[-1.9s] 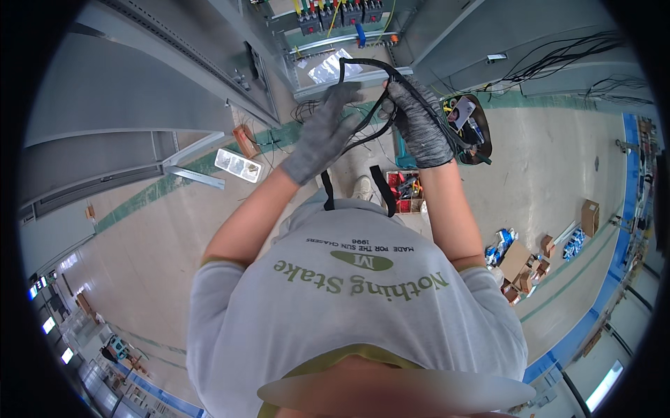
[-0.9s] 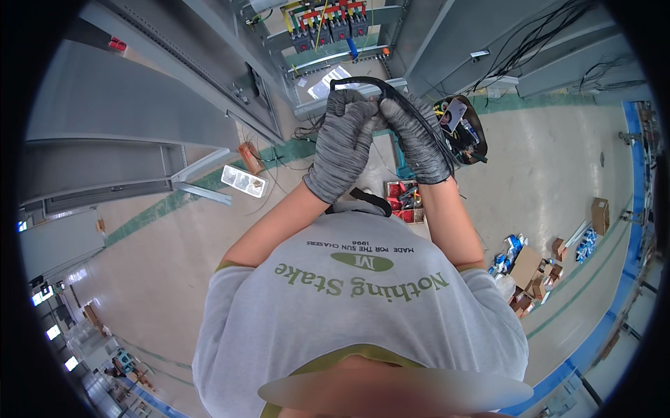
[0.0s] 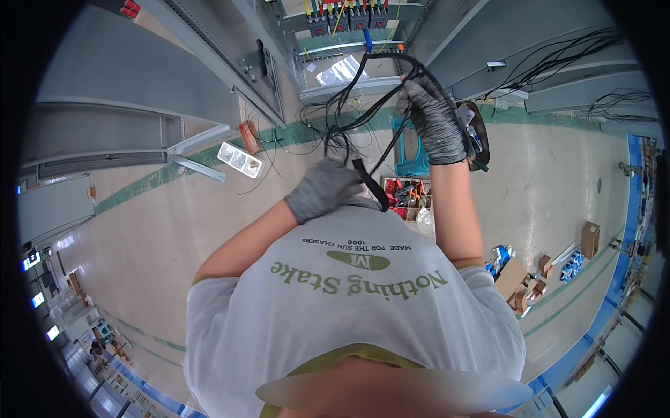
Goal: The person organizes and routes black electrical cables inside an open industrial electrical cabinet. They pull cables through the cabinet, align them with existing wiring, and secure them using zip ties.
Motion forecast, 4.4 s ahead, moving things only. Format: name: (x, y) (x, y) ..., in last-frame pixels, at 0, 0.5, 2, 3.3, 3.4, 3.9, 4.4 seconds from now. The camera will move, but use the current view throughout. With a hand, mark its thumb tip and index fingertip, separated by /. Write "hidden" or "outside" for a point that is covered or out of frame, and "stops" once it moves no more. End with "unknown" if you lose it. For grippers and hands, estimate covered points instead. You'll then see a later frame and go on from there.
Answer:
black cable bundle: (415, 69) (416, 64) (429, 93) (427, 106) (429, 104) (438, 88) (435, 84)
left hand: (353, 188)/(350, 178) (370, 104)/(370, 88) (387, 166)/(383, 158) (397, 122)/(399, 111) (400, 124)/(398, 114) (397, 126)/(398, 120) (390, 116)/(389, 115)
right hand: (410, 82)/(405, 77) (410, 77)/(403, 71) (417, 108)/(413, 101) (417, 113)/(411, 106) (420, 112)/(416, 105) (423, 107)/(418, 96) (417, 105)/(413, 93)

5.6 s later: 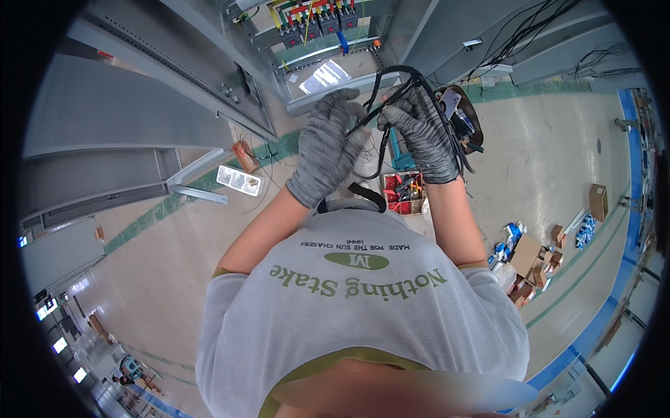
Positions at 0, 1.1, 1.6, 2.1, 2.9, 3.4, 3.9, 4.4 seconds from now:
black cable bundle: (410, 79) (408, 85) (419, 85) (412, 74) (414, 82) (424, 86) (422, 92) (415, 93)
left hand: (368, 124)/(366, 110) (372, 138)/(366, 124) (366, 122)/(366, 118) (367, 119)/(366, 108) (270, 178)/(270, 173) (378, 114)/(376, 111) (375, 118)/(377, 111) (376, 156)/(372, 141)
right hand: (387, 110)/(386, 96) (376, 112)/(376, 104) (385, 114)/(382, 103) (383, 108)/(379, 100) (405, 93)/(399, 83) (396, 108)/(394, 94) (391, 113)/(385, 106) (387, 113)/(384, 107)

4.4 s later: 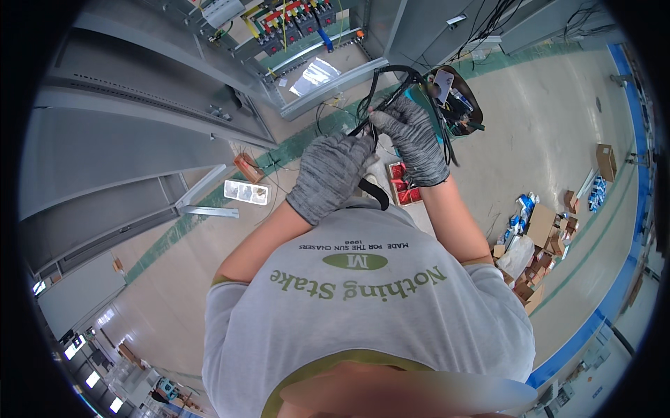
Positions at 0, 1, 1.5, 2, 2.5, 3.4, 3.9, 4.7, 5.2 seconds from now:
black cable bundle: (402, 87) (409, 86) (402, 82) (397, 83) (399, 93) (397, 95) (392, 97) (388, 91) (386, 91)
left hand: (372, 159)/(366, 143) (372, 122)/(375, 115) (371, 143)/(362, 136) (348, 120)/(349, 117) (351, 125)/(348, 115) (349, 135)/(356, 125) (340, 138)/(337, 125) (353, 143)/(350, 128) (330, 124)/(331, 110)
right hand: (376, 113)/(373, 107) (391, 112)/(383, 101) (377, 113)/(377, 106) (370, 118)/(366, 102) (371, 117)/(371, 114) (363, 132)/(359, 118) (363, 123)/(360, 117) (358, 124)/(352, 114) (359, 117)/(356, 115)

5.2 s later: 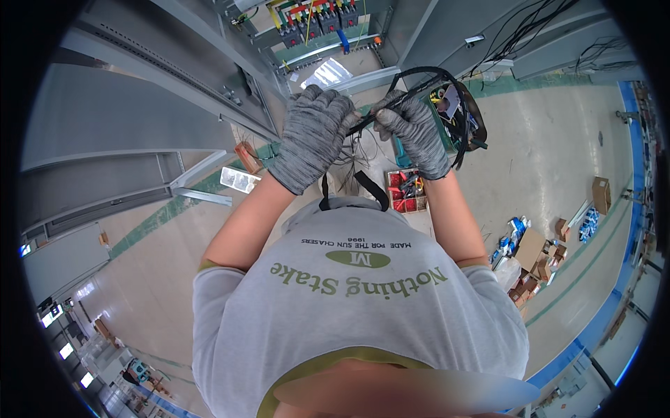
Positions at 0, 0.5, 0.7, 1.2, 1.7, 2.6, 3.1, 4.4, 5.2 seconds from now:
left hand: (348, 118)/(351, 105) (363, 141)/(363, 128) (351, 127)/(359, 116) (354, 131)/(353, 120) (352, 141)/(353, 131) (357, 145)/(357, 134) (347, 130)/(355, 118) (350, 129)/(356, 117) (356, 150)/(358, 130)
right hand: (378, 116)/(374, 114) (367, 125)/(365, 116) (370, 122)/(369, 117) (376, 119)/(373, 117) (362, 126)/(359, 113) (374, 115)/(369, 106) (367, 127)/(367, 119) (371, 131)/(366, 117) (362, 128)/(357, 119)

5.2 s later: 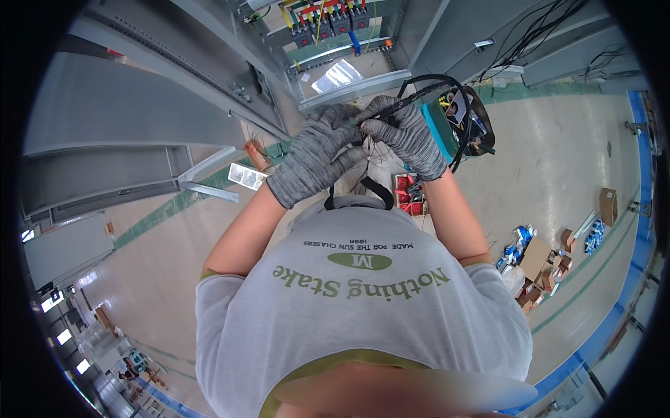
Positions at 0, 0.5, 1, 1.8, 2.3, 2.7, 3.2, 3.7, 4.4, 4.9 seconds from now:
black cable bundle: (402, 102) (402, 93) (403, 93) (400, 94) (401, 95) (403, 92) (406, 96) (403, 96) (408, 95) (389, 92)
left hand: (359, 147)/(362, 127) (346, 114)/(357, 111) (341, 110)/(342, 97) (347, 118)/(355, 107) (352, 137)/(356, 125) (352, 135)/(356, 120) (338, 114)/(337, 109) (348, 133)/(344, 120) (348, 129)/(342, 120) (349, 93)/(349, 68)
right hand: (366, 125)/(361, 117) (367, 120)/(364, 109) (370, 115)/(369, 107) (365, 120)/(363, 109) (366, 116)/(366, 107) (362, 124)/(362, 106) (365, 123)/(365, 110) (361, 123)/(359, 112) (368, 115)/(369, 109) (354, 163)/(353, 151)

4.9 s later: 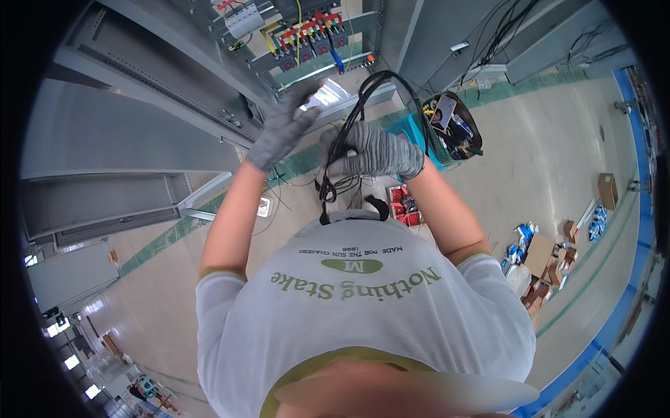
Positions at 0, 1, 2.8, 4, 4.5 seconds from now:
black cable bundle: (358, 107) (292, 6) hidden hidden hidden
left hand: (323, 112)/(323, 88) (275, 17)/(280, 7) unknown
right hand: (331, 177)/(330, 165) (305, 6)/outside unknown

